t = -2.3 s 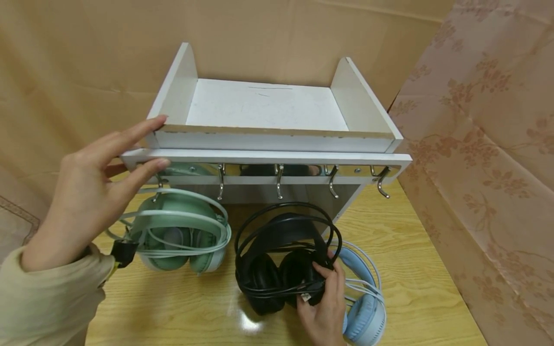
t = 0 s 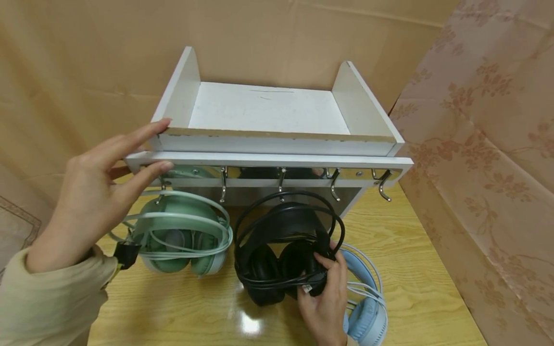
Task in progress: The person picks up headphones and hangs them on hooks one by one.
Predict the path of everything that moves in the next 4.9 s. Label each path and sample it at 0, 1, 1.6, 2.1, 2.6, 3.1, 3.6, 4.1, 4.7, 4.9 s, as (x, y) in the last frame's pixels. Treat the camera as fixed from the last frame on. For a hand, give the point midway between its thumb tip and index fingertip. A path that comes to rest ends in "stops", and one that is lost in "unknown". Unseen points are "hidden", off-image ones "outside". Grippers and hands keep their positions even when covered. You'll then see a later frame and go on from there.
black headphones: (287, 249) (288, 240) (284, 235) (280, 235) (278, 234) (277, 233) (277, 231) stops
right hand: (309, 263) (307, 256) (302, 254) (297, 253) stops

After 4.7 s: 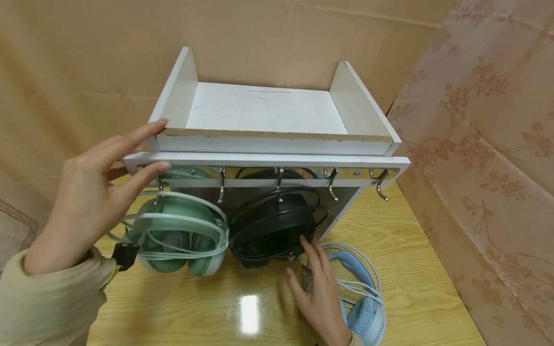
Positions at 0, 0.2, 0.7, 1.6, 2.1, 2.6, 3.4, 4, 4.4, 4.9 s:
right hand: (295, 252) (295, 252) (298, 252) (303, 256) (307, 258) (311, 261) (323, 269) (336, 271) (345, 276) (350, 281)

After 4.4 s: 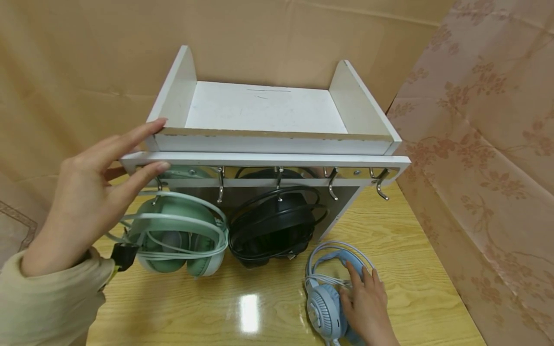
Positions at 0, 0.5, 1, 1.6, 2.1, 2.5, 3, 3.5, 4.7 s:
right hand: (345, 276) (350, 281) (357, 281) (363, 281) (365, 284) (363, 288) (366, 293) (369, 298) (371, 292)

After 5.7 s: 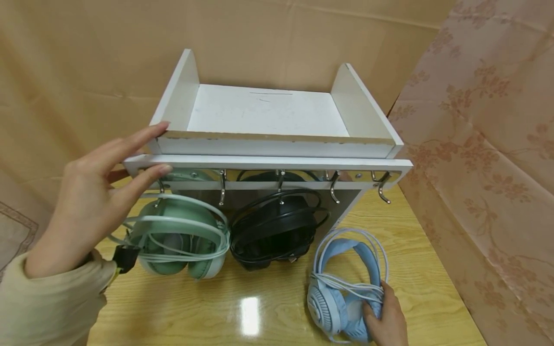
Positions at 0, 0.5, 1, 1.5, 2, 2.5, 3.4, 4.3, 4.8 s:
light blue headphones: (348, 285) (353, 279) (359, 274) (365, 270) (369, 267) (377, 263) (383, 258) (381, 248) (380, 245)
right hand: (375, 291) (378, 287) (385, 284) (390, 281) (395, 279) (401, 277) (405, 269) (403, 260) (404, 259)

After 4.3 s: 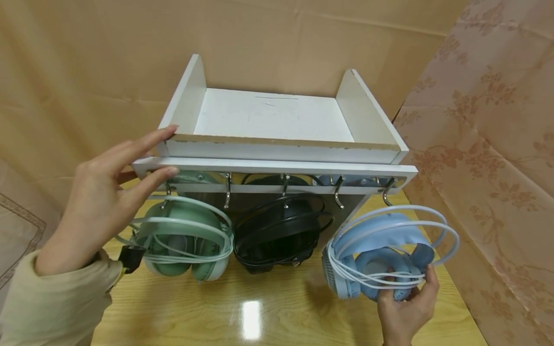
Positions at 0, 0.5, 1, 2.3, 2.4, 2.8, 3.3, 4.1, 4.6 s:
light blue headphones: (385, 254) (384, 251) (386, 246) (376, 241) stops
left hand: (173, 153) (173, 153) (173, 153) (173, 153) (173, 153) (174, 154) (175, 154) (172, 155) (165, 164)
right hand: (408, 266) (408, 265) (410, 262) (396, 256) (395, 255) (395, 255) (399, 257) (408, 263) (411, 260)

